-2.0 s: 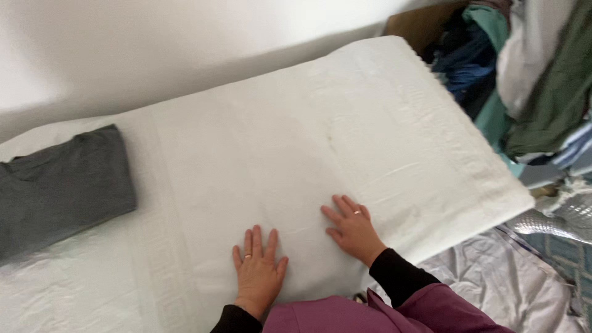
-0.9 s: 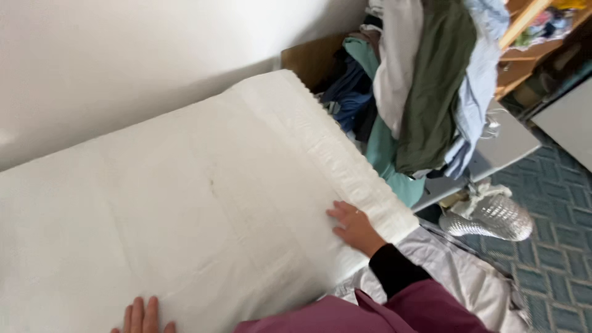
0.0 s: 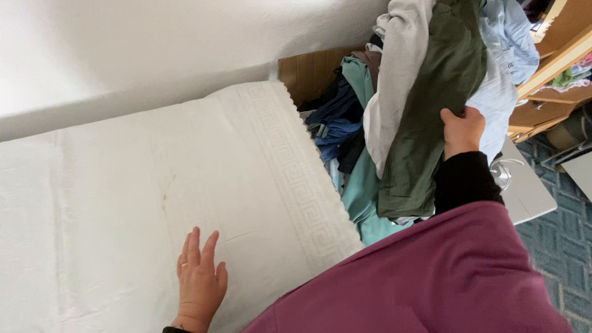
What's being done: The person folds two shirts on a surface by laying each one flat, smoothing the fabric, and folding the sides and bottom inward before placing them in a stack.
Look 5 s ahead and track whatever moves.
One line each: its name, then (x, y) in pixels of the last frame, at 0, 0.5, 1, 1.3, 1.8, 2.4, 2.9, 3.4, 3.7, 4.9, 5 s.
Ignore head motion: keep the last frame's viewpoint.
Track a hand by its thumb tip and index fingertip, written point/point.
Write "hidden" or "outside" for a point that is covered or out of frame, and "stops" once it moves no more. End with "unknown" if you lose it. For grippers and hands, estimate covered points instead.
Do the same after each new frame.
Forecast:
dark green T-shirt: (437, 97) (434, 98) (297, 225) (291, 224) (209, 254) (207, 252) (204, 259) (187, 285) (206, 260) (143, 196) (140, 196)
left hand: (220, 267)/(215, 235) (281, 217)/(279, 199) (272, 237)/(243, 206) (259, 239)/(254, 220) outside/(53, 325) (88, 311)/(89, 311) (87, 313)/(86, 313) (145, 263)/(137, 226) (86, 215)/(95, 212) (78, 324)/(72, 302) outside/(84, 304)
right hand: (443, 112)/(447, 112) (415, 108)/(443, 91) (279, 309)/(256, 285) (299, 293)/(285, 280) (296, 277)/(286, 272) (315, 306)/(317, 301) (304, 219)/(303, 203) (319, 231)/(321, 224) (315, 195)/(324, 189) (284, 191)/(275, 186) (285, 194)/(278, 187)

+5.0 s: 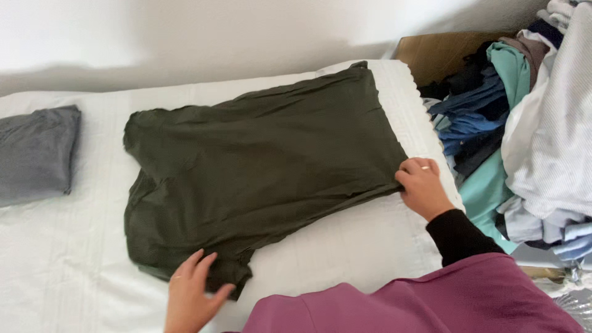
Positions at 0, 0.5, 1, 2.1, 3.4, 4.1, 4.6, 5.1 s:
dark green T-shirt: (262, 165) (269, 177) (268, 180) (267, 183) (272, 200) stops
left hand: (229, 286)/(214, 254) (198, 314)/(208, 302) (145, 299)/(121, 295) (145, 314)/(150, 309) (178, 318)/(188, 287) (130, 260)/(115, 256) (131, 245)/(122, 262) (127, 229)/(123, 228)
right hand: (407, 191)/(401, 182) (446, 227)/(435, 221) (438, 217)/(433, 207) (418, 236)/(424, 244) (385, 231)/(368, 217) (365, 211)/(362, 196) (413, 164)/(415, 162) (414, 150)/(418, 154)

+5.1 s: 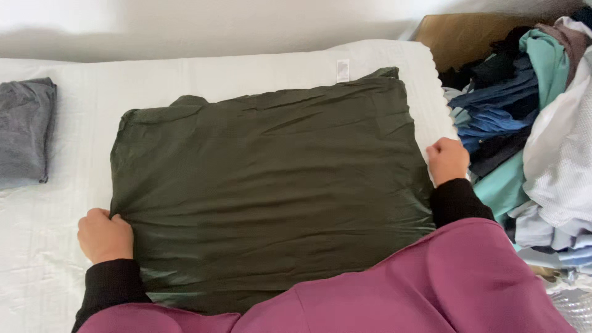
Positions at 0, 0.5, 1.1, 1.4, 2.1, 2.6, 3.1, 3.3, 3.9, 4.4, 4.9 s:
dark green T-shirt: (273, 192) (274, 203) (273, 198) (277, 199) (281, 165) (279, 169) (273, 178) stops
left hand: (114, 220)/(110, 219) (128, 189)/(118, 189) (155, 119)/(169, 109) (181, 121)/(190, 101) (125, 69)/(121, 57) (146, 72)/(143, 67) (213, 101)/(204, 78) (260, 137)/(248, 110) (260, 178)/(251, 153) (251, 254)/(242, 226) (171, 309)/(142, 289)
right hand: (430, 149)/(434, 153) (409, 123)/(414, 129) (414, 94)/(411, 87) (396, 92)/(405, 84) (437, 72)/(428, 58) (402, 67)/(412, 49) (313, 120)/(311, 100) (305, 142)/(303, 116) (312, 192)/(308, 167) (340, 228)/(336, 209) (421, 252)/(428, 228)

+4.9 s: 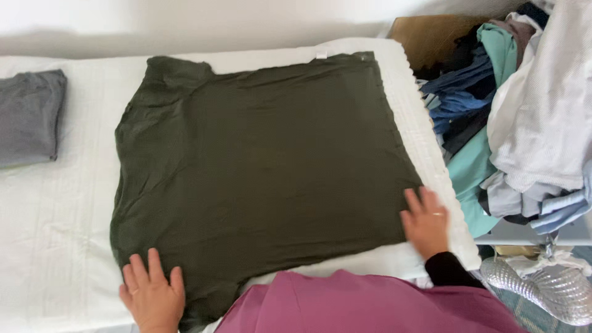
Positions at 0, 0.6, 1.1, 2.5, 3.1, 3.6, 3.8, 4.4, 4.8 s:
dark green T-shirt: (265, 165) (267, 163) (265, 163) (269, 159) (269, 159) (270, 159) (271, 161) (269, 179) (270, 179)
left hand: (177, 271)/(150, 251) (168, 310)/(162, 311) outside/(181, 325) (178, 239)/(175, 219) (159, 246)/(139, 226) (140, 254)/(112, 264) (126, 249)/(125, 265) (98, 282)/(96, 273) (178, 252)/(187, 236)
right hand: (404, 213)/(408, 191) (407, 238)/(401, 227) (432, 236)/(423, 232) (376, 175)/(374, 171) (378, 189)/(381, 166) (413, 181)/(426, 187) (418, 173)/(426, 177) (423, 197)/(431, 184) (349, 216)/(341, 208)

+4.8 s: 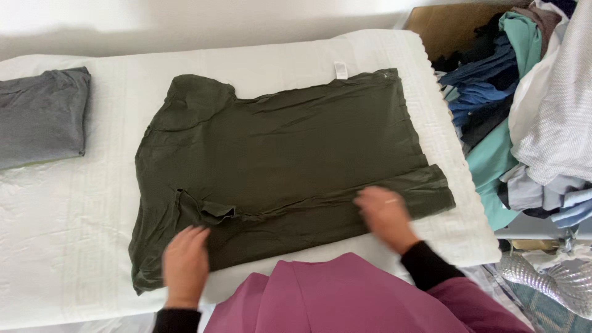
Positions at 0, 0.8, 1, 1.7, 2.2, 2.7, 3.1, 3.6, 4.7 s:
dark green T-shirt: (287, 174) (287, 174) (287, 174) (287, 174) (283, 166) (281, 159) (283, 189) (281, 193) (280, 196)
left hand: (199, 244)/(208, 230) (220, 198)/(184, 184) (194, 194)/(162, 186) (217, 137)/(197, 119) (189, 110)/(176, 82) (169, 120)/(168, 117) (186, 216)/(188, 207) (176, 226)/(189, 219) (260, 173)/(249, 150)
right hand: (366, 209)/(358, 201) (352, 209)/(344, 189) (376, 181)/(376, 160) (341, 118)/(342, 98) (381, 80)/(372, 67) (403, 99)/(393, 94) (413, 151)/(403, 145) (402, 160)/(397, 152) (407, 109)/(411, 102)

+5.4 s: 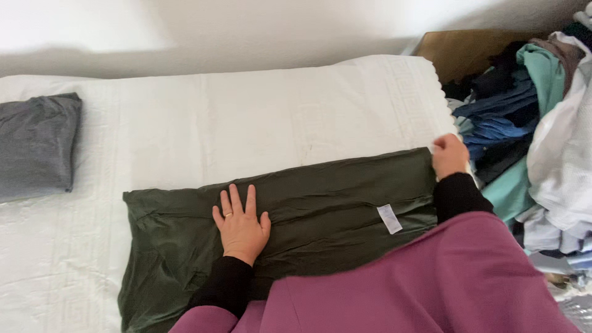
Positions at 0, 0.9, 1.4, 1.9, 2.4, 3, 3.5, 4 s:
dark green T-shirt: (285, 233) (291, 243) (291, 243) (297, 227) (330, 211) (319, 238) (259, 237) (249, 238)
left hand: (264, 216)/(250, 187) (280, 223)/(271, 195) (317, 239)/(319, 212) (385, 196)/(386, 191) (429, 173)/(434, 169) (339, 171)/(360, 172) (247, 207)/(268, 205) (272, 218)/(275, 193)
right hand: (434, 146)/(436, 142) (379, 219)/(382, 205) (386, 225)/(390, 204) (433, 228)/(448, 225) (435, 228)/(442, 223) (373, 257)/(376, 235) (278, 287)/(274, 270) (265, 285)/(258, 265)

